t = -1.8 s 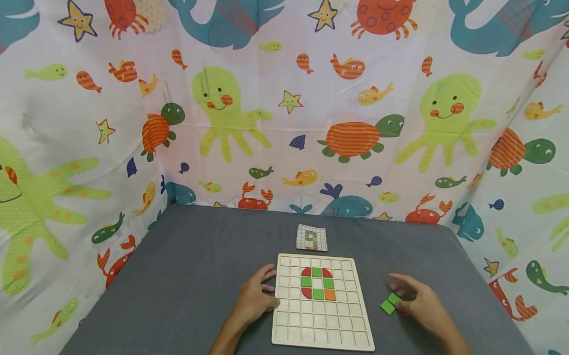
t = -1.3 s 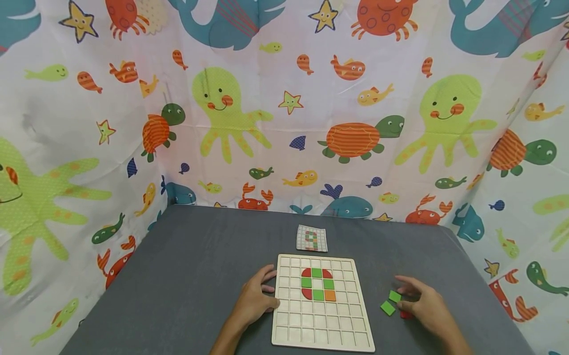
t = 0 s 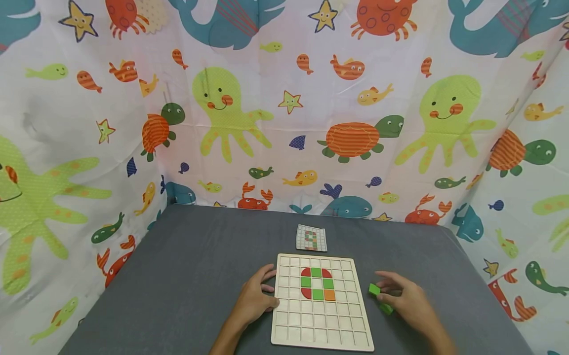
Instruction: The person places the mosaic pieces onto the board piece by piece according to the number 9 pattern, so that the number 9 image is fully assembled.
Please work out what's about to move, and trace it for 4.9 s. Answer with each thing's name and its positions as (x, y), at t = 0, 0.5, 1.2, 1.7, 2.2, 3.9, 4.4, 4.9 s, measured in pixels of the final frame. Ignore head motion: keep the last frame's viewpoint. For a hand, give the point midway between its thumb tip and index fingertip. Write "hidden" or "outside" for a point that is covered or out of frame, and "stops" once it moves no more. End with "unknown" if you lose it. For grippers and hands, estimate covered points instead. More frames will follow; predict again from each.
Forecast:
green square tile: (374, 290) (359, 292) (346, 297) (341, 301) (336, 306) (331, 307) stops
right hand: (377, 284) (362, 285) (348, 291) (341, 294) (337, 298) (367, 286) (377, 289) (381, 297)

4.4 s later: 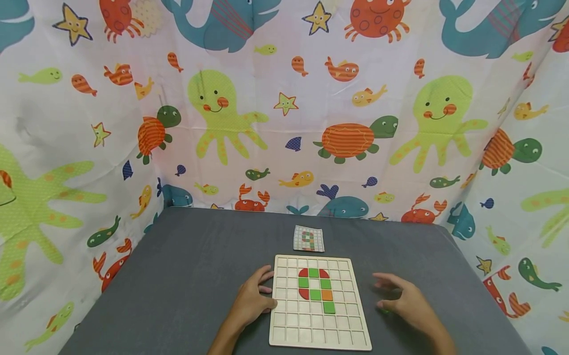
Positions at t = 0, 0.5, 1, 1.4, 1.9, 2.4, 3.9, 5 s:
green square tile: (385, 311) (385, 311) (384, 305) (383, 303) (380, 300) (374, 297) (341, 305) (333, 316)
right hand: (374, 288) (378, 296) (382, 298) (382, 296) (380, 292) (374, 289) (341, 296) (332, 305)

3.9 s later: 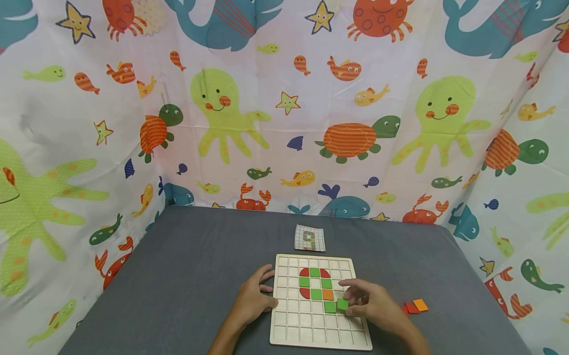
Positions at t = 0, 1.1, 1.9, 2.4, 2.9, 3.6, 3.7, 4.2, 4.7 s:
green square tile: (342, 305) (334, 316) (331, 321) stops
right hand: (342, 296) (333, 305) (331, 305) (343, 296) (368, 286) (392, 289) (396, 291) (403, 297) (404, 299)

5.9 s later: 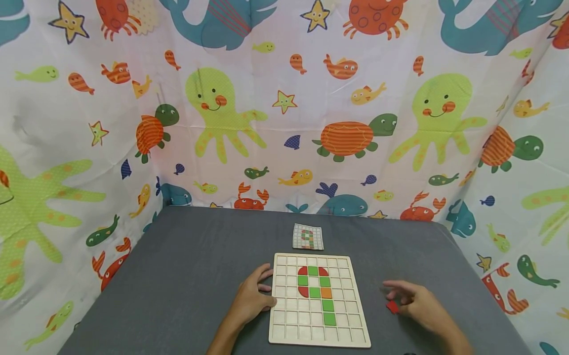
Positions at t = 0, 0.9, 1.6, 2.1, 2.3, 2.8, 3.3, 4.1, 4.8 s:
red quarter-circle tile: (392, 307) (385, 303) (370, 296) (353, 308) (347, 312) (335, 325) (332, 330) stops
right hand: (392, 295) (383, 295) (367, 289) (350, 299) (344, 304) (332, 316) (328, 322) stops

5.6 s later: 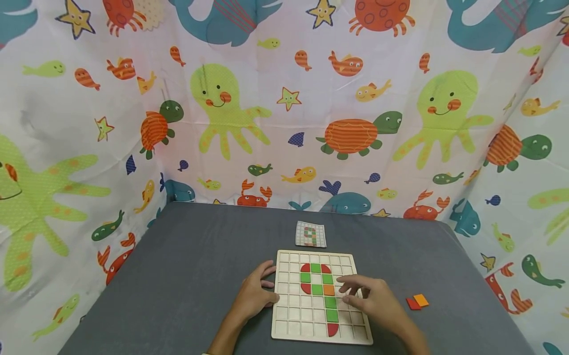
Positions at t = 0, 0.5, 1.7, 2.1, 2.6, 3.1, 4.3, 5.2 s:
orange square tile: (421, 300) (421, 300) (421, 300) (421, 300) (421, 300) (420, 299) (396, 285) (365, 286)
right hand: (342, 287) (364, 273) (404, 274) (410, 282) (418, 290) (421, 292) (398, 280) (367, 282)

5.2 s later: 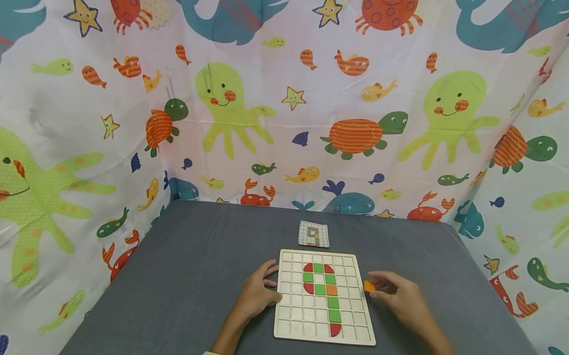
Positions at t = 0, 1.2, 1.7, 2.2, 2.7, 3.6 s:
orange square tile: (369, 287) (334, 308) (326, 320) (324, 326) stops
right hand: (370, 283) (332, 302) (324, 313) (322, 320) (321, 321) (340, 288)

